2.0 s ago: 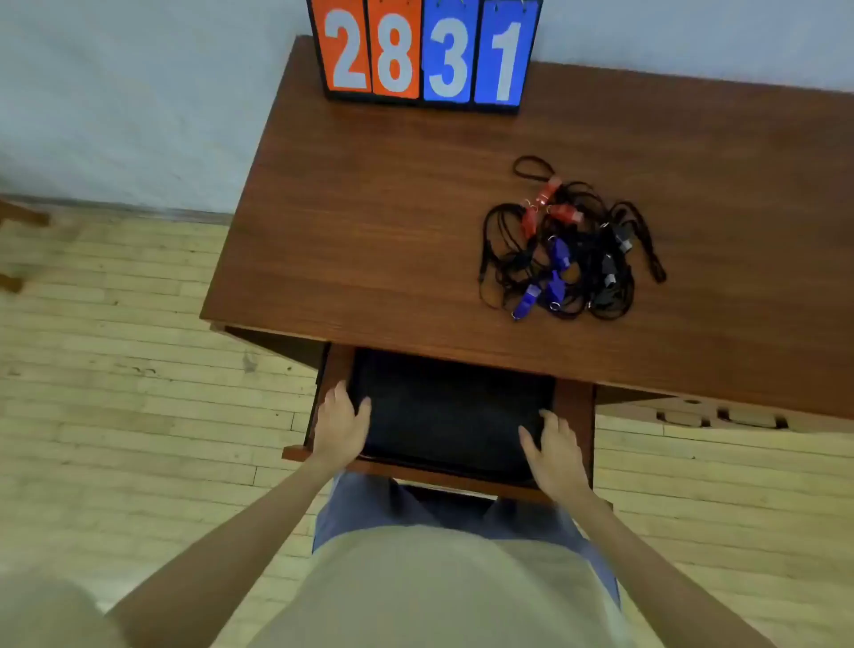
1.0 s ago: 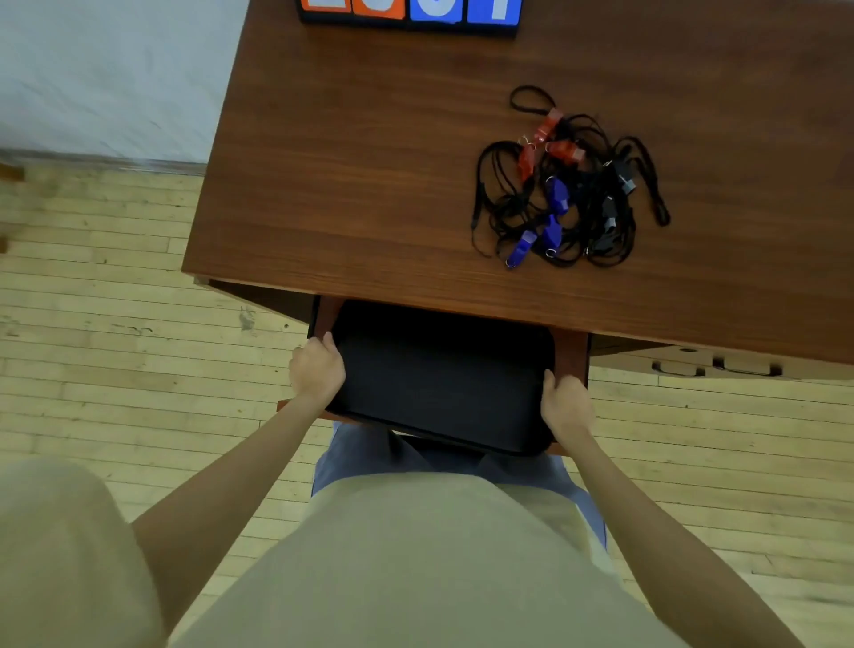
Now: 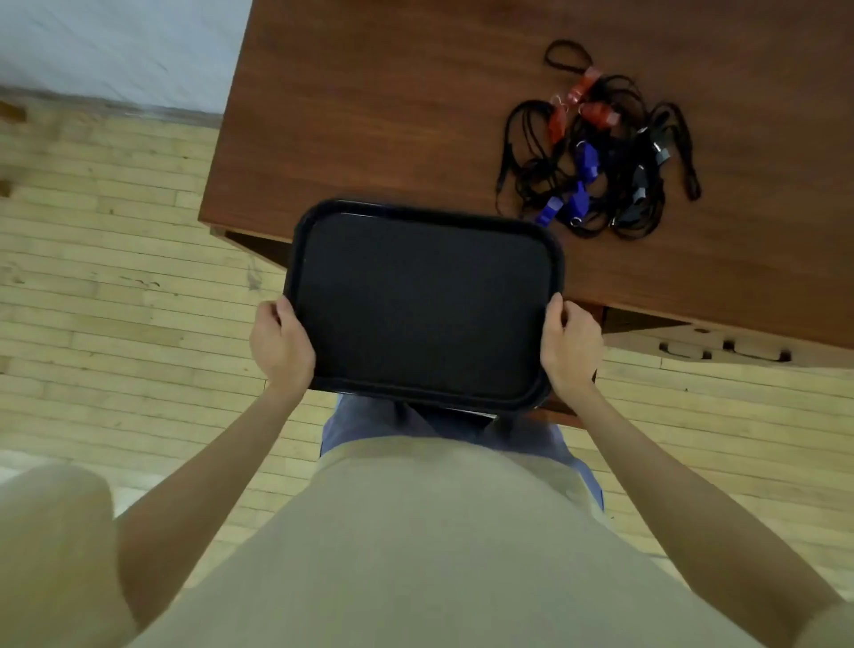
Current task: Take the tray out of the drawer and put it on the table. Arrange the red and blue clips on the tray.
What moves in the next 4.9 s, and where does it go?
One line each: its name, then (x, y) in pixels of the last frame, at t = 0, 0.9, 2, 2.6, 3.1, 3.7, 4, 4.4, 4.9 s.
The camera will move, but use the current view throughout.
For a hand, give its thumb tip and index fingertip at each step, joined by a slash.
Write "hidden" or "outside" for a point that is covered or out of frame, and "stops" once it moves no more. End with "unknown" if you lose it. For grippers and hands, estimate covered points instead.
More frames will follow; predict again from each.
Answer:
black plastic tray: (423, 305) (386, 100) (393, 136) stops
red whistle clip: (556, 123) (556, 123) (556, 128) (560, 97) (459, 96) (336, 75) (321, 66) (324, 58) (320, 59)
red whistle clip: (599, 115) (599, 115) (594, 117) (633, 88) (548, 114) (416, 94) (383, 73) (371, 65) (356, 62)
left hand: (278, 301)/(295, 316) (252, 96)/(259, 97) (547, 119)/(573, 111) (556, 106)/(570, 89) (470, 82)/(460, 67) (352, 65)/(330, 57) (332, 51)/(315, 46) (319, 39)/(307, 33) (303, 69)/(327, 38)
right hand: (560, 296)/(550, 330) (501, 131)/(509, 135) (601, 113)/(613, 95) (631, 93)/(641, 80) (557, 115)/(566, 91) (411, 78)/(412, 73) (378, 58)/(372, 47) (363, 51)/(362, 37) (347, 46)/(346, 35)

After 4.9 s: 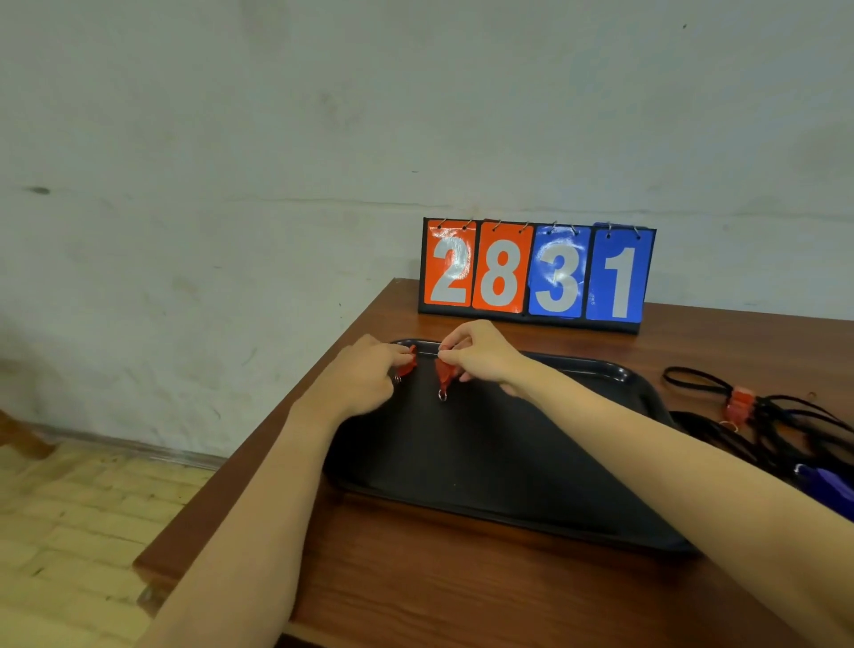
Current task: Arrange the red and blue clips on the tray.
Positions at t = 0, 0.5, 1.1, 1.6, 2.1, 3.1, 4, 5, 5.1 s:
red whistle clip: (446, 370) (429, 368) (421, 368) stops
red whistle clip: (738, 406) (738, 406) (738, 406) (738, 406) (738, 406) (747, 405) (733, 377) (448, 369) (444, 368)
blue whistle clip: (852, 602) (852, 602) (852, 602) (852, 602) (852, 602) (852, 602) outside (391, 316) (388, 314)
left hand: (385, 371)/(417, 349) (380, 369)/(407, 348) (378, 372)/(404, 351) (378, 372)/(402, 352) (379, 363)/(402, 343) (665, 406)/(689, 367) outside (389, 305)/(390, 307) (384, 302)/(382, 301)
right hand: (441, 351)/(439, 346) (424, 348)/(427, 343) (423, 376)/(412, 356) (418, 376)/(409, 354) (427, 367)/(422, 331) (746, 413)/(727, 391) (750, 369)/(730, 356) (440, 354)/(442, 353) (437, 353)/(440, 353)

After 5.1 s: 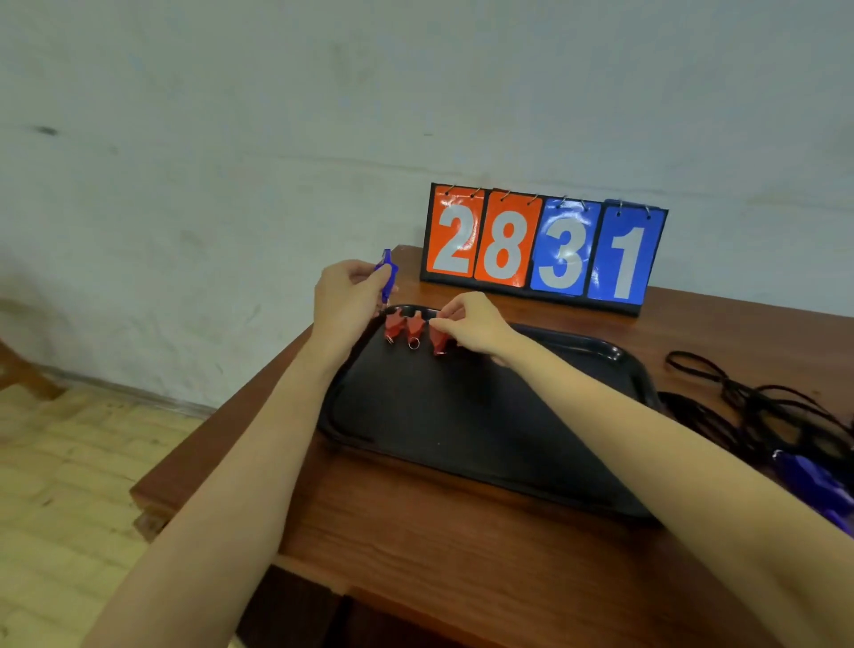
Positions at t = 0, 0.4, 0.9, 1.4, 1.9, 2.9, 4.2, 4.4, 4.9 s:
blue whistle clip: (387, 277) (386, 278) (397, 285) (426, 299) (441, 307) (464, 344) (461, 334) stops
blue whistle clip: (822, 487) (822, 487) (822, 487) (822, 487) (822, 487) (822, 487) (822, 487) (822, 487) (806, 481)
left hand: (384, 264)/(382, 264) (384, 266)/(381, 265) (396, 274)/(388, 273) (426, 302)/(418, 291) (441, 306)/(432, 291) (407, 304)/(401, 280) (840, 495)/(827, 466) (841, 489)/(823, 486) outside
right hand: (433, 320)/(436, 320) (448, 312)/(445, 305) (438, 340)/(432, 327) (454, 282)/(447, 284) (449, 300)/(447, 294) (489, 355)/(456, 330) (838, 418)/(835, 414) (812, 450)/(833, 466) (808, 478)/(808, 475)

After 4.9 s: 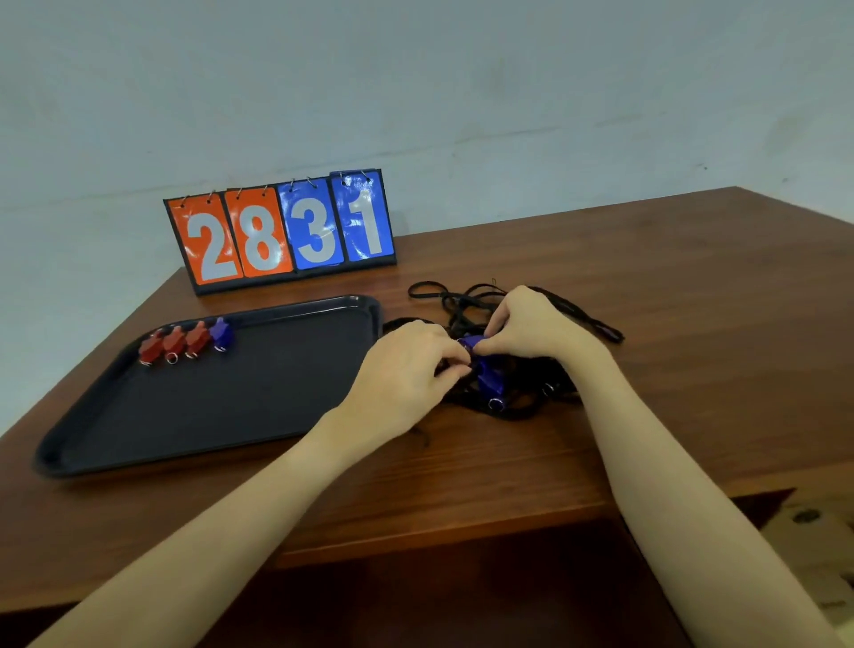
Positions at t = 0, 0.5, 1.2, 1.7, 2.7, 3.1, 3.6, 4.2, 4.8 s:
blue whistle clip: (490, 382) (489, 385) (433, 307) (253, 340) (233, 342) (236, 338) (236, 330) stops
blue whistle clip: (472, 347) (524, 275) (495, 271) (338, 295) (282, 291) (275, 294) (270, 331) (263, 333) (260, 329)
left hand: (471, 359)/(475, 353) (520, 363)/(468, 379) (441, 304)/(433, 289) (260, 342)/(244, 337) (206, 314)/(218, 296) (223, 351)/(250, 324) (218, 354)/(242, 316) stops
right hand: (473, 345)/(481, 342) (517, 273)/(516, 273) (494, 272)/(491, 256) (335, 290)/(332, 271) (272, 285)/(284, 254) (265, 290)/(276, 265) (262, 327)/(265, 310) (255, 314)/(250, 298) (264, 340)/(253, 325)

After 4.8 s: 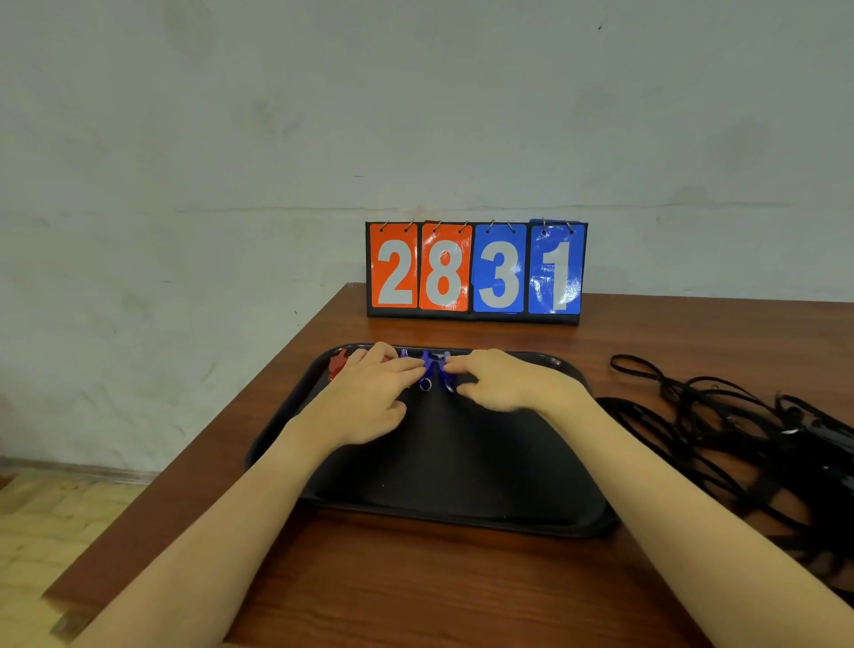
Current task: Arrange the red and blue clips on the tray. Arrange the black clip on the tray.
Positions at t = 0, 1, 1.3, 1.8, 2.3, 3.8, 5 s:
black whistle clip: (846, 449) (846, 449) (845, 446) (843, 440) outside (566, 337) (571, 360)
black whistle clip: outside outside outside outside outside (471, 417) (475, 379)
left hand: (405, 394)/(433, 356) (402, 350)/(401, 311) (527, 374)/(538, 326) (796, 460)/(808, 431) outside (510, 401)/(480, 399) (460, 398)/(490, 371)
right hand: (457, 388)/(440, 366) (516, 360)/(509, 321) (735, 387)/(718, 351) outside outside (582, 323)/(583, 316) (586, 329)/(577, 329)

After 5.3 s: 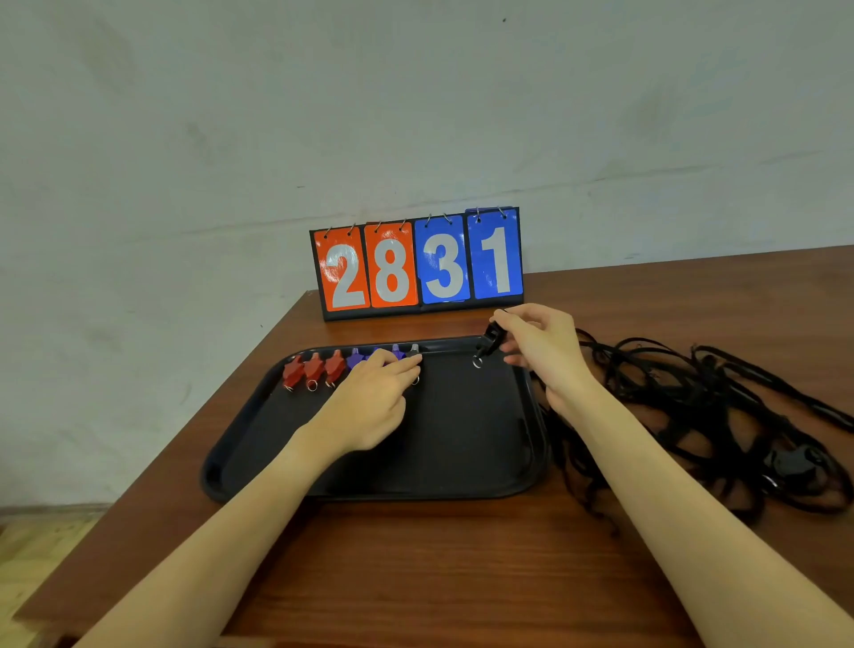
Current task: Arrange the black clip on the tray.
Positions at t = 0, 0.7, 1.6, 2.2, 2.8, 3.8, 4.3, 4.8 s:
black whistle clip: (490, 339) (455, 362) (437, 361) (432, 361) (431, 360) (431, 360) (431, 360) hidden
black whistle clip: (793, 465) (793, 465) (793, 465) (793, 465) (793, 465) (808, 416) (594, 405) (471, 332)
left hand: (400, 386)/(425, 355) (356, 353)/(362, 323) (356, 350)/(361, 322) (363, 352)/(362, 318) (375, 362)/(378, 323) (570, 417)/(584, 371) (556, 384)/(571, 380) (461, 343)/(465, 338)
right hand: (498, 309)/(495, 311) (450, 330)/(455, 335) (437, 329)/(445, 332) (432, 379)/(429, 362) (481, 358)/(480, 318) (822, 427)/(818, 397) (608, 416)/(596, 384) (483, 329)/(483, 312)

